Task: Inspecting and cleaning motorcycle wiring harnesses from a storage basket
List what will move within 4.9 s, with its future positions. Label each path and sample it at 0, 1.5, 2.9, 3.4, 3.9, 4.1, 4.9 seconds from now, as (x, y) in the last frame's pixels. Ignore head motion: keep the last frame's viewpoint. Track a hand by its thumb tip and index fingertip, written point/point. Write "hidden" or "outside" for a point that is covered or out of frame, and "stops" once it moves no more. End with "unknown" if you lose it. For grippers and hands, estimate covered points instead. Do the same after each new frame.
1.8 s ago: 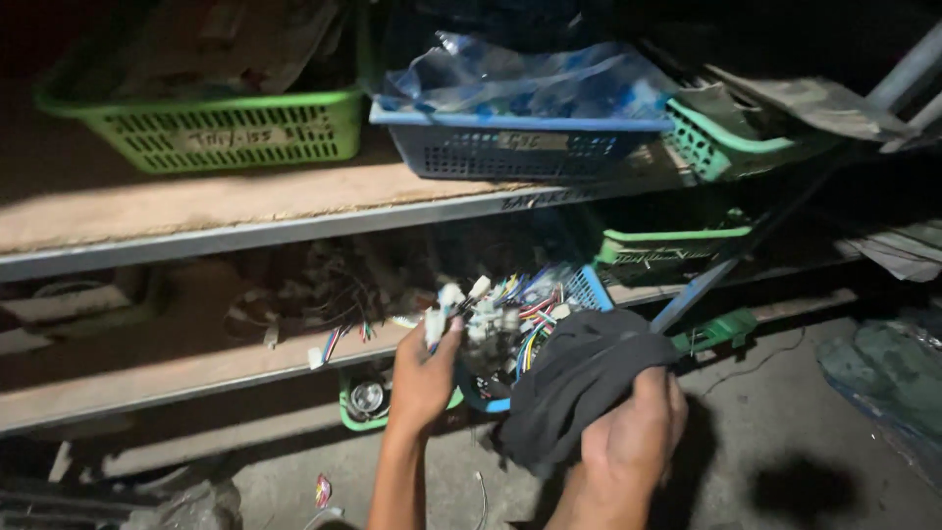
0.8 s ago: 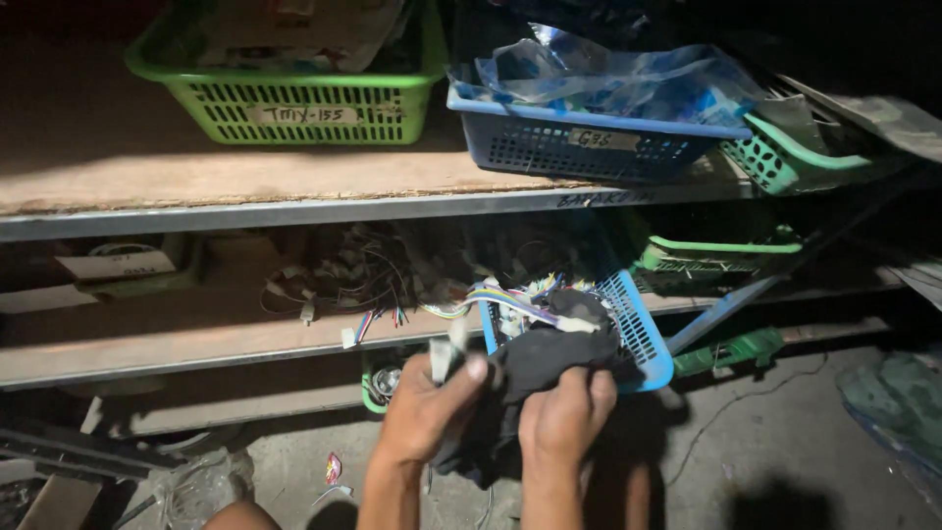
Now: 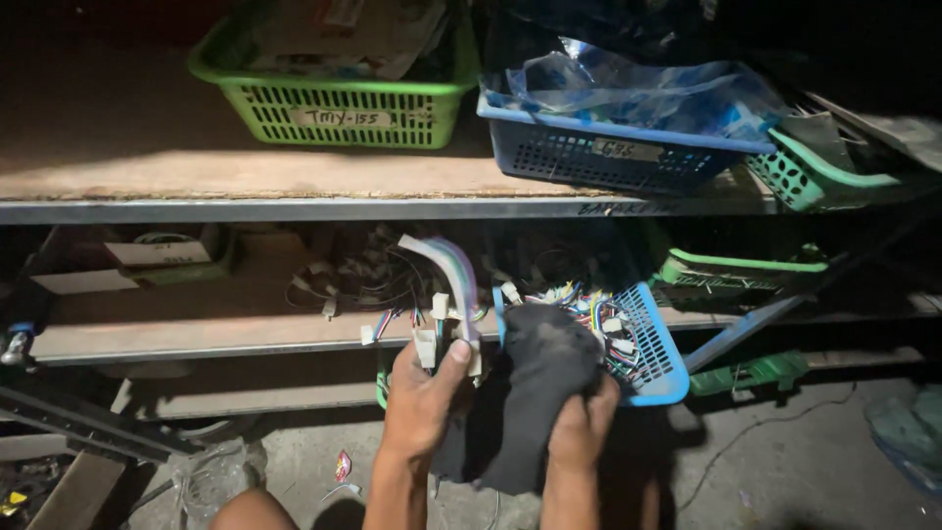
black cleaning cloth: (527, 395) (512, 408) (507, 406) (522, 389) (574, 386) (546, 393) (544, 381)
bunch of multicolored wire harnesses with white connectors: (449, 317) (499, 343) (486, 342) (499, 348) (473, 332) (478, 328) (489, 374)
left hand: (463, 348)/(469, 349) (486, 371)/(487, 369) (484, 372)/(479, 344) (496, 377)/(485, 363) (466, 359)/(464, 351) (478, 355)/(476, 340) (481, 401)/(474, 381)
right hand: (547, 371)/(533, 359) (529, 381)/(518, 368) (525, 373)/(519, 365) (544, 366)/(537, 362) (648, 365)/(644, 346) (581, 349)/(565, 348) (583, 371)/(576, 349)

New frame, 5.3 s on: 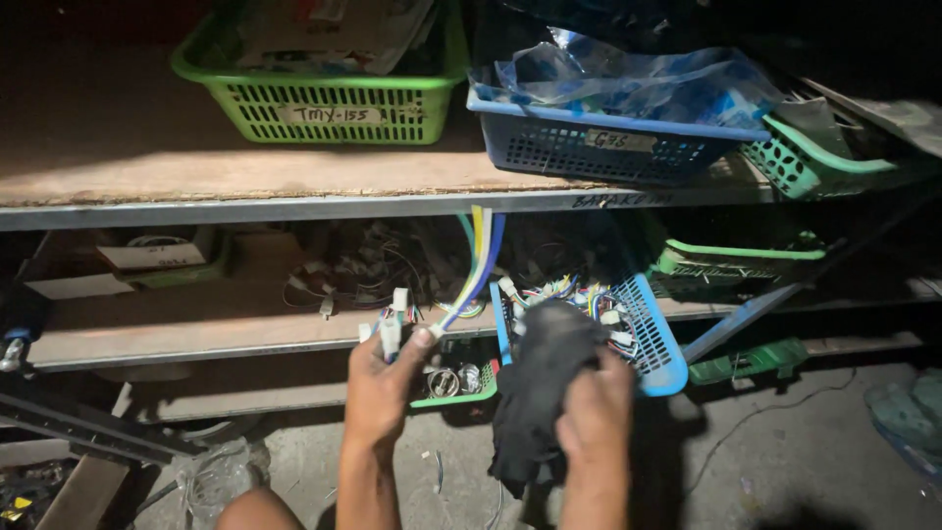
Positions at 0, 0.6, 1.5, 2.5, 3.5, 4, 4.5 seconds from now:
black cleaning cloth: (542, 386) (501, 381) (498, 395) (571, 372) (533, 387) (494, 398) (517, 379)
bunch of multicolored wire harnesses with white connectors: (437, 321) (483, 333) (462, 335) (502, 312) (392, 315) (461, 325) (494, 344)
left hand: (426, 334)/(433, 337) (472, 366)/(473, 360) (445, 363)/(444, 363) (488, 343)/(475, 308) (391, 319)/(402, 323) (490, 344)/(496, 340) (501, 358)/(501, 367)
right hand: (572, 355)/(566, 340) (521, 354)/(510, 342) (517, 375)/(513, 350) (649, 348)/(646, 335) (586, 331)/(584, 324) (529, 345)/(514, 336) (531, 356)/(520, 348)

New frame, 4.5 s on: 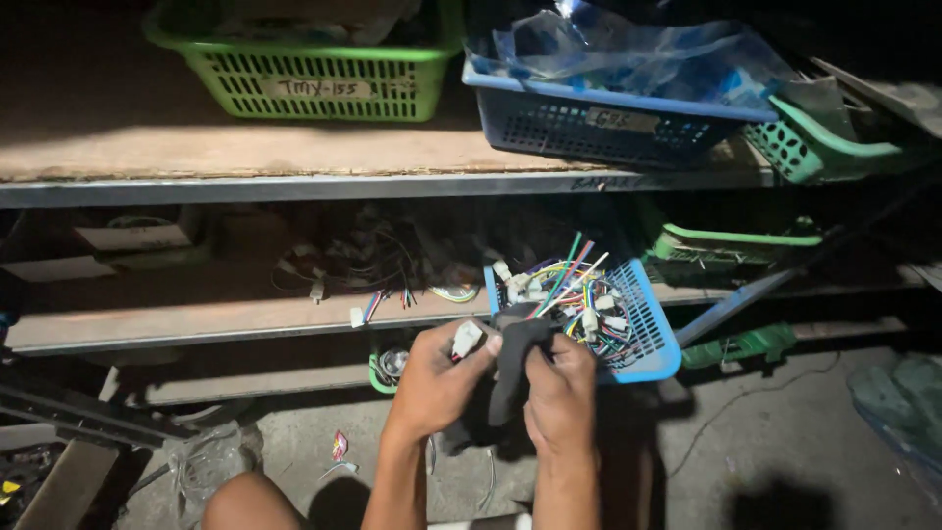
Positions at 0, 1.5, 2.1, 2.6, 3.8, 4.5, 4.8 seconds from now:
black cleaning cloth: (509, 368) (528, 378) (496, 379) (515, 385) (470, 419) (511, 374) (525, 389)
bunch of multicolored wire harnesses with white connectors: (486, 333) (486, 363) (478, 327) (469, 367) (429, 296) (493, 361) (493, 370)
left hand: (493, 347)/(493, 357) (476, 399)/(482, 376) (474, 358)/(475, 332) (466, 399)/(467, 383) (413, 306)/(411, 284) (485, 384)/(484, 370) (479, 398)/(476, 384)
right hand: (524, 345)/(512, 336) (569, 351)/(561, 329) (513, 365)/(503, 340) (555, 353)/(548, 344) (480, 395)/(463, 394) (533, 360)/(522, 341) (571, 342)/(560, 332)

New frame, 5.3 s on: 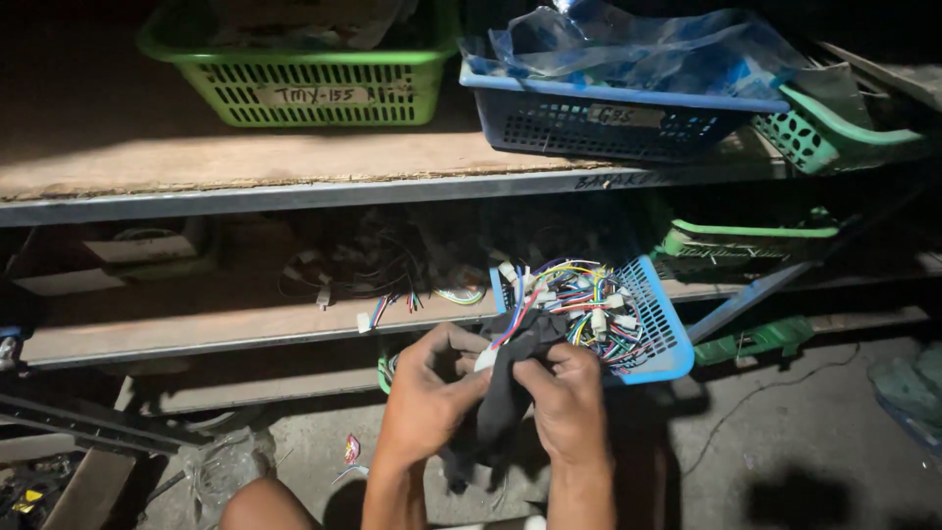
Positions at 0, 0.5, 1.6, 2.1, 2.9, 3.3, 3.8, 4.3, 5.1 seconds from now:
black cleaning cloth: (503, 390) (535, 377) (535, 377) (502, 390) (540, 359) (504, 386) (515, 395) (519, 383) (545, 376)
bunch of multicolored wire harnesses with white connectors: (500, 339) (514, 366) (514, 377) (517, 335) (471, 313) (493, 313) (509, 327) (514, 339) (522, 378)
left hand: (493, 379)/(488, 360) (498, 410)/(483, 395) (489, 416)/(476, 408) (478, 357)/(502, 372) (468, 348)/(481, 340) (486, 356)/(492, 363) (506, 378)/(488, 372) (504, 383)/(498, 362) (506, 420)/(484, 407)
right hand: (520, 366)/(511, 359) (570, 358)/(561, 355) (587, 343)/(575, 326) (524, 366)/(515, 352) (567, 339)/(557, 320) (521, 357)/(509, 353) (535, 365)/(520, 354) (538, 369)/(525, 353) (589, 355)/(579, 330)

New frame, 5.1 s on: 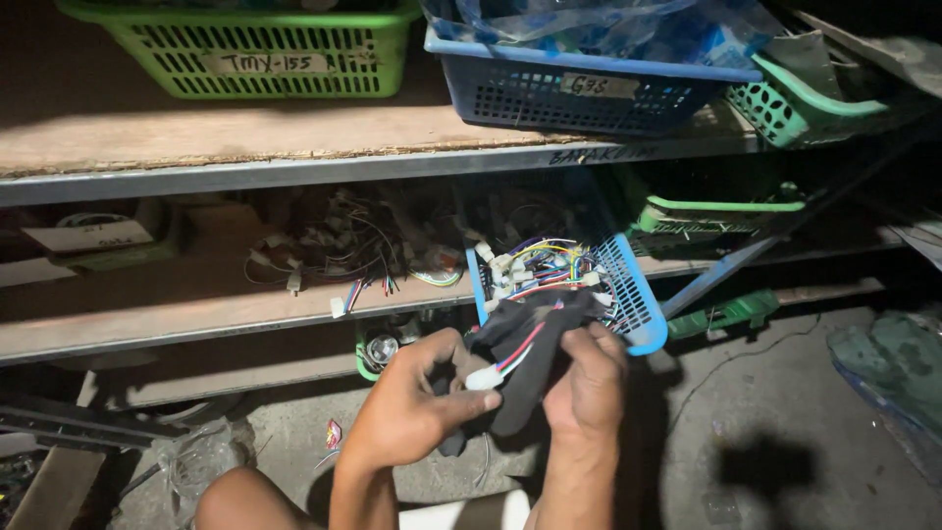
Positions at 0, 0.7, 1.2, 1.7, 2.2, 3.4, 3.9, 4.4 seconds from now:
black cleaning cloth: (527, 361) (555, 367) (538, 375) (440, 388) (427, 365) (461, 392) (488, 383) (499, 376)
bunch of multicolored wire harnesses with white connectors: (503, 364) (515, 304) (504, 312) hidden hidden hidden hidden hidden
short wire harness with white connector: (352, 296) (352, 296) (352, 296) (348, 293) (271, 263) (395, 304) (479, 345) (511, 323)
left hand: (489, 406)/(466, 394) (519, 302)/(513, 272) (412, 285)/(404, 266) (355, 300)/(344, 300) (292, 257)/(285, 255) (419, 320)/(435, 315) (467, 375)/(462, 321) (484, 371)/(476, 343)
right hand: (570, 338)/(560, 314) (611, 319)/(603, 316) (596, 359)/(583, 314) (475, 344)/(456, 334) (457, 313)/(444, 311) (495, 376)/(473, 346) (493, 369)/(482, 360) (513, 357)/(506, 347)

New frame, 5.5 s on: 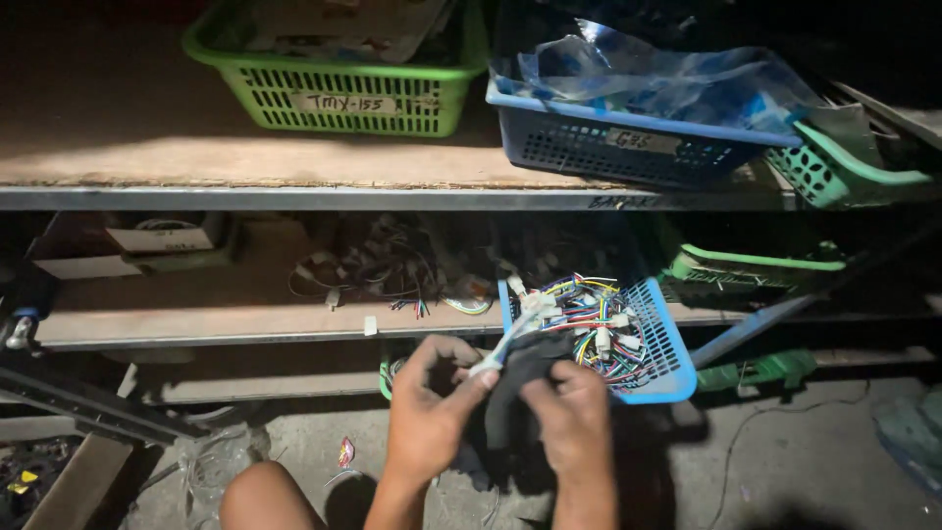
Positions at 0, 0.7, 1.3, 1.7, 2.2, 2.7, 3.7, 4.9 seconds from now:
black cleaning cloth: (515, 395) (536, 388) (507, 400) (511, 401) (544, 385) (508, 404) (578, 388) (510, 389)
short wire harness with white connector: (503, 346) (529, 373) (483, 342) (518, 362) (512, 373) (524, 346) hidden hidden
left hand: (489, 381)/(476, 369) (507, 408)/(498, 388) (469, 380)/(461, 358) (493, 400)/(490, 383) (488, 403)/(484, 392) (480, 385)/(497, 381) (484, 331)/(473, 315) (328, 271)/(340, 279)
right hand: (528, 387)/(517, 374) (562, 375)/(554, 356) (519, 388)/(512, 368) (532, 376)/(527, 376) (591, 364)/(588, 378) (512, 389)/(502, 390) (665, 371)/(648, 352) (564, 345)/(546, 336)

